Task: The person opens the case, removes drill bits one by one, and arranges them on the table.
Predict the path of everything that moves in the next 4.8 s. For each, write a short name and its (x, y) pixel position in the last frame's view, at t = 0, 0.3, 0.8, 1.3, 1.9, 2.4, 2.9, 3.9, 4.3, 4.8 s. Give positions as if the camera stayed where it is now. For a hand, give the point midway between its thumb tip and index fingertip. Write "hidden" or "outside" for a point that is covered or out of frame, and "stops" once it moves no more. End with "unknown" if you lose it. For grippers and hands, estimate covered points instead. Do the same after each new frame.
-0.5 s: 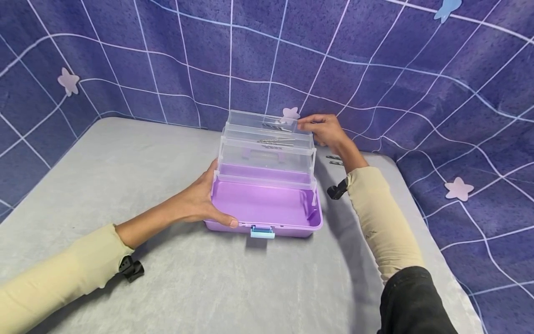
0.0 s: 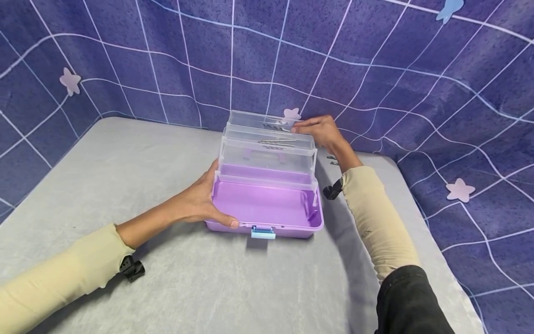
dark twist drill bit: (278, 127) (278, 127) (278, 125) (278, 124) (279, 124) (279, 124) (290, 125) (316, 124) (330, 129) (341, 150)
right hand: (288, 128) (287, 128) (287, 128) (287, 128) (285, 127) (287, 128) (296, 129) (325, 128) (339, 134) (349, 154)

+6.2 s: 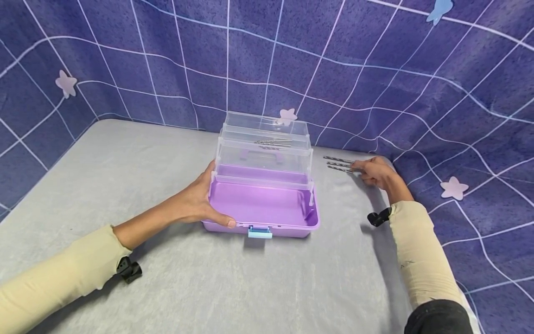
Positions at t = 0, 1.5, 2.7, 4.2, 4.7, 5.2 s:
thin silver drill bit: (275, 132) (275, 132) (276, 131) (307, 128) (316, 135) (330, 143)
right hand: (347, 168) (300, 128) (284, 132) (315, 132) (329, 138) (341, 147)

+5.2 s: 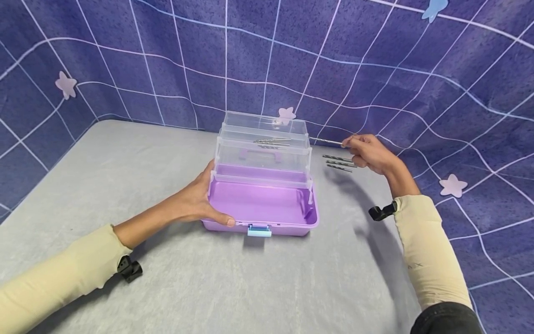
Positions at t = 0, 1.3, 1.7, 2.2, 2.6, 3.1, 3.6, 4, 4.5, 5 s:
thin silver drill bit: (328, 141) (341, 173) stops
right hand: (339, 145) (349, 178) (354, 175) (344, 163) (330, 157) (319, 144) (302, 136) (291, 137) (284, 140) (288, 141)

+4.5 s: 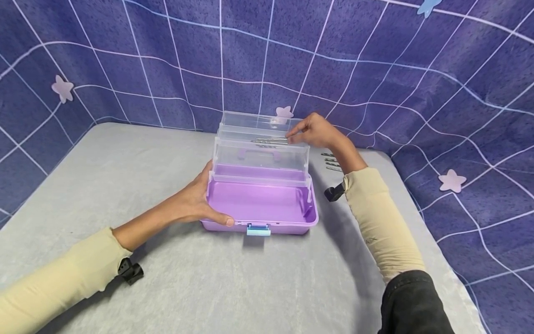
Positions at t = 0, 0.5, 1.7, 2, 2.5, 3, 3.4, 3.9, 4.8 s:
silver drill bit: (272, 139) (274, 139) (304, 137) (317, 139) (334, 150) (339, 172) (340, 176) stops
right hand: (282, 139) (286, 140) (316, 141) (329, 143) (345, 154) (349, 172) (349, 176) (345, 177) (332, 164)

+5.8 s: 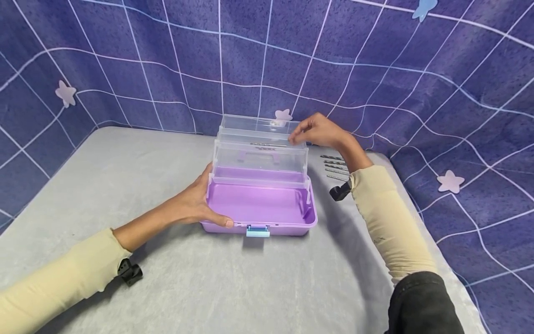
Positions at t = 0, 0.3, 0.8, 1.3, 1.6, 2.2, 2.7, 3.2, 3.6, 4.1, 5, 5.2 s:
long silver drill bit: (268, 146) (269, 145) (271, 143) (278, 135) (284, 136) (293, 142) (306, 143) (321, 149) (331, 158) (339, 177) (342, 184) (341, 184)
right hand: (285, 141) (281, 142) (281, 144) (290, 139) (294, 139) (305, 143) (319, 147) (335, 155) (347, 164) (351, 179) (354, 191) (354, 189)

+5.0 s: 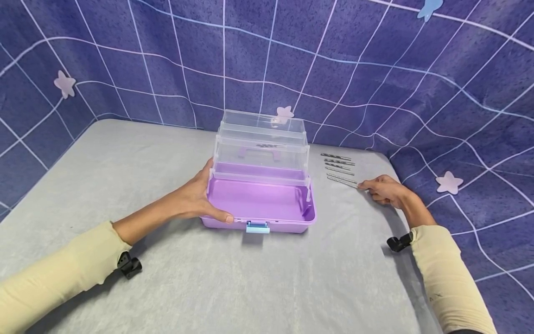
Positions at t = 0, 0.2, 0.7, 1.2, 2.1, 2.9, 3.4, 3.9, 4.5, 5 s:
black and silver twist drill bit: (270, 146) (270, 146) (270, 146) (270, 146) (270, 146) (270, 146) (276, 143) (286, 131) (299, 133) (316, 144)
right hand: (354, 190) (354, 188) (346, 175) (335, 155) (299, 136) (283, 142) (284, 142) (295, 135) (309, 142) (326, 149)

